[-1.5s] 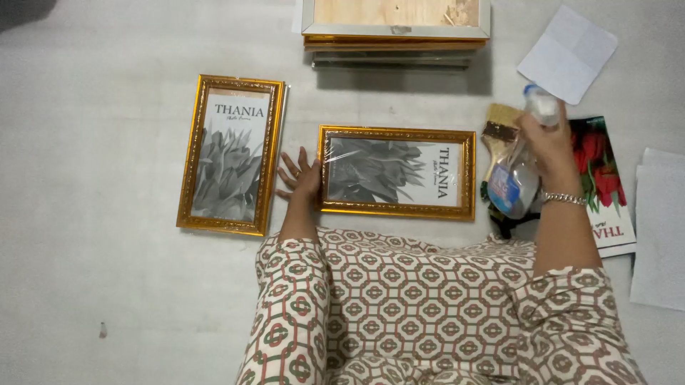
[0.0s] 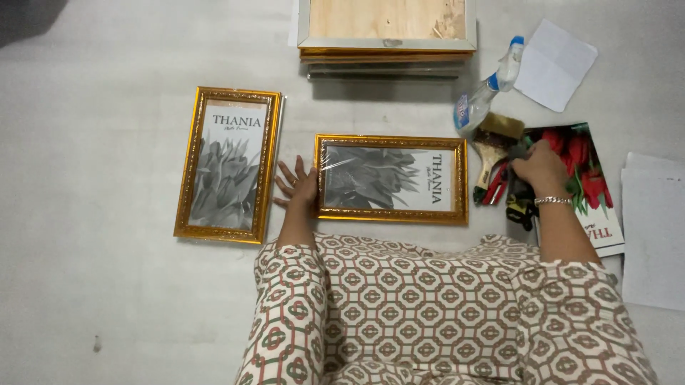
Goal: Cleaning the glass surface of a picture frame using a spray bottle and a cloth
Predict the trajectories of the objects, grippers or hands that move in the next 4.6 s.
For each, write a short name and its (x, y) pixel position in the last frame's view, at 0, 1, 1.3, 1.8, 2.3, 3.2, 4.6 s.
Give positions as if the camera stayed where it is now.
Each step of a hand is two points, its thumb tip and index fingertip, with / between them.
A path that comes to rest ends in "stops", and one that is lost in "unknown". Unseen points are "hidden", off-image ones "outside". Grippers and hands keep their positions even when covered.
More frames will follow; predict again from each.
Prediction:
dark cloth with black straps: (519, 169) (356, 190) (449, 182) (361, 177) (403, 164) (333, 151) (416, 164)
right hand: (517, 165)/(531, 156) (362, 213)/(352, 196) (459, 200)/(451, 184) (363, 194)/(356, 173) (409, 180)/(398, 162) (335, 162)/(329, 150) (424, 182)/(410, 165)

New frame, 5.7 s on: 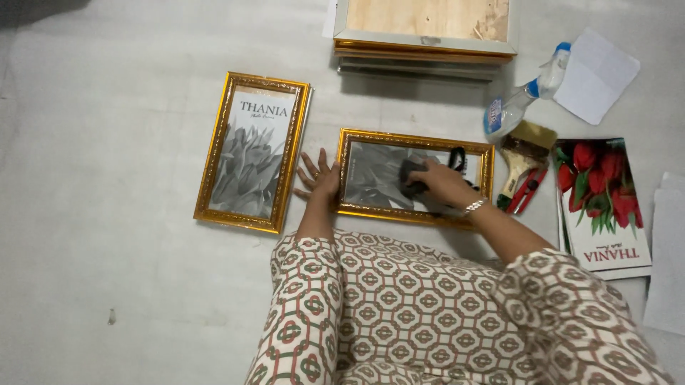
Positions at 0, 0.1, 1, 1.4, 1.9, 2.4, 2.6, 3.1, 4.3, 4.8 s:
dark cloth with black straps: (413, 178) (446, 184) (365, 176) (457, 186) (382, 180) (408, 190) (464, 195) (360, 186) (360, 166) (440, 161)
left hand: (333, 161)/(318, 151) (332, 161)/(318, 151) (330, 161)/(315, 151) (331, 160)/(317, 148) (343, 173)/(338, 172) (344, 163)/(338, 171) (342, 160)/(337, 167) (338, 171)/(333, 172) (345, 181)/(336, 171) (344, 182)/(335, 172)
right hand: (428, 191)/(411, 179) (462, 194)/(446, 181) (377, 190)/(363, 175) (470, 199)/(457, 184) (386, 194)/(378, 175) (421, 201)/(407, 187) (480, 206)/(467, 195) (367, 201)/(359, 182) (363, 177)/(356, 159) (449, 176)/(437, 158)

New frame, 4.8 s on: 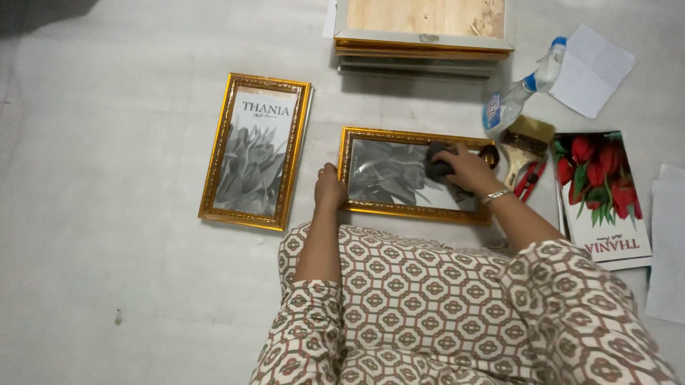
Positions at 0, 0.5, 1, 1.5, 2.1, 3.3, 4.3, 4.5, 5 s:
dark cloth with black straps: (439, 161) (402, 168) (369, 155) (469, 156) (360, 145) (412, 154) (455, 171) (410, 175) (380, 172)
right hand: (449, 177)/(437, 158) (406, 182)/(398, 163) (382, 167)/(367, 153) (477, 168)/(470, 151) (365, 162)/(355, 141) (415, 167)/(407, 150) (461, 184)/(450, 168) (418, 186)/(405, 167) (393, 184)/(379, 168)

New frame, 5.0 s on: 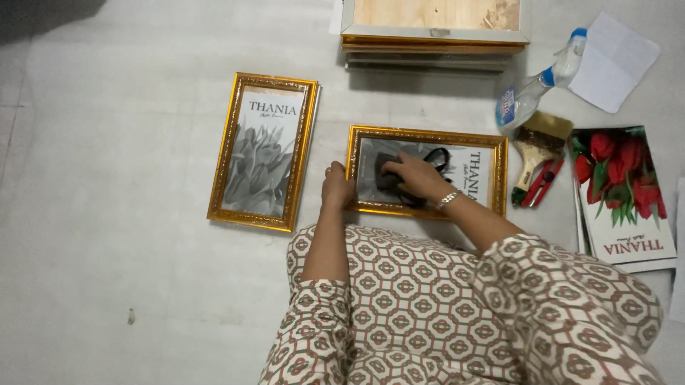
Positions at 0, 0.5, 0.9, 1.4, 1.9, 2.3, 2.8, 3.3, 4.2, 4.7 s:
dark cloth with black straps: (387, 172) (472, 184) (388, 175) (406, 185) (455, 192) (366, 188) (415, 192) (450, 192) (431, 179) (451, 174)
right hand: (401, 185)/(387, 168) (481, 194)/(468, 175) (392, 184)/(385, 164) (419, 192)/(404, 177) (463, 202)/(451, 184) (372, 194)/(365, 176) (428, 201)/(411, 185) (461, 202)/(448, 185) (445, 190)/(430, 171) (457, 186)/(450, 167)

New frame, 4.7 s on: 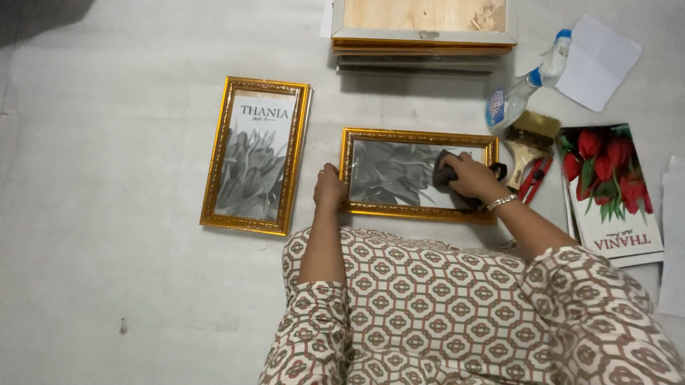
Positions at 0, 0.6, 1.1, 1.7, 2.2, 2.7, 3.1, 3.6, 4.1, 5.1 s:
dark cloth with black straps: (445, 172) (355, 161) (457, 157) (406, 149) (356, 146) (453, 152) (458, 154) (381, 148) (381, 148) (365, 145)
left hand: (340, 183)/(337, 176) (337, 167)/(334, 173) (347, 179)/(336, 175) stops
right hand: (451, 184)/(444, 165) (364, 178)/(351, 152) (468, 174)/(455, 153) (408, 164)/(403, 140) (367, 167)/(352, 146) (465, 168)/(451, 149) (461, 170)/(456, 150) (384, 162)/(377, 140) (395, 163)/(377, 147) (370, 159)/(365, 131)

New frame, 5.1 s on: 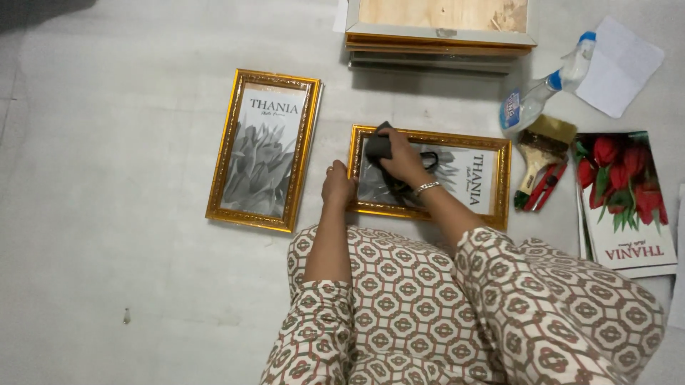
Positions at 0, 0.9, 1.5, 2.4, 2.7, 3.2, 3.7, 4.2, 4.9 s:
dark cloth with black straps: (378, 147) (467, 176) (370, 173) (412, 185) (365, 172) (485, 199) (399, 193) (394, 192) (435, 195)
right hand: (383, 160)/(379, 132) (474, 189)/(463, 170) (379, 184)/(367, 167) (418, 194)/(408, 176) (369, 186)/(360, 165) (500, 211)/(485, 194) (409, 206)/(396, 190) (407, 204)/(392, 187) (445, 208)/(432, 190)

